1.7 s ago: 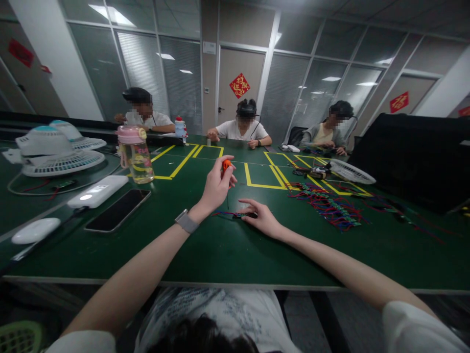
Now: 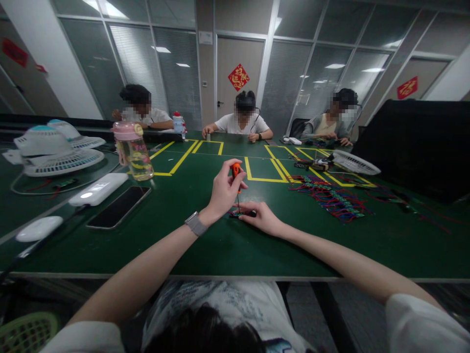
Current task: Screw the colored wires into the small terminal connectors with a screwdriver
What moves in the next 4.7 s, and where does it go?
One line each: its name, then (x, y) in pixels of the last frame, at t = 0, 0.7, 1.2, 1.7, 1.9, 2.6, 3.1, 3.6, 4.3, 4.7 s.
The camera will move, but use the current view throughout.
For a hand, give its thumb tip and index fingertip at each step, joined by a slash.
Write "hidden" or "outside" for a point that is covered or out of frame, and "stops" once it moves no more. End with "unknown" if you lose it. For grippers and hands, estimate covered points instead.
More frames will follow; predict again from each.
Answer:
orange and black screwdriver: (237, 179) (238, 181) (239, 181) (246, 182) (250, 181) (242, 186) (243, 187) (240, 186) (244, 186) (244, 188)
left hand: (245, 173)/(242, 164) (246, 175)/(243, 165) (248, 176)/(244, 166) (253, 180)/(254, 170) (255, 182)/(262, 171) (250, 174)/(252, 175) (254, 169)/(257, 171) (247, 171)/(253, 169) (255, 179)/(257, 175) (254, 177)/(257, 173)
right hand: (240, 218)/(231, 205) (240, 218)/(231, 205) (240, 218)/(232, 207) (241, 218)/(234, 214) (241, 218)/(234, 214) (242, 218)/(240, 216) stops

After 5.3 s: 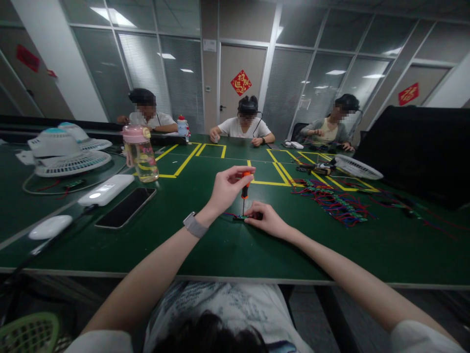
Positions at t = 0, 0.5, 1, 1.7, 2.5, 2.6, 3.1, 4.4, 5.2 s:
left hand: (255, 177)/(256, 171) (248, 172)/(253, 165) (245, 171)/(250, 171) (242, 169)/(250, 169) (242, 169)/(252, 166) (245, 170)/(251, 167) (244, 169)/(253, 166) (251, 175)/(254, 170) (243, 171)/(252, 168)

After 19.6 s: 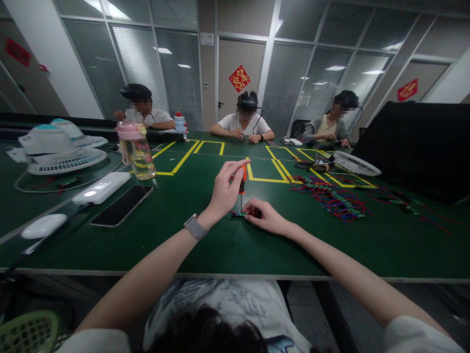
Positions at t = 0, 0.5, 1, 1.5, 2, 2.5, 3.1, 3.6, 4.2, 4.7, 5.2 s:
left hand: (243, 170)/(251, 163) (245, 171)/(249, 161) (242, 170)/(250, 162) (248, 174)/(249, 163) (247, 173)/(250, 166) (248, 174)/(251, 167) stops

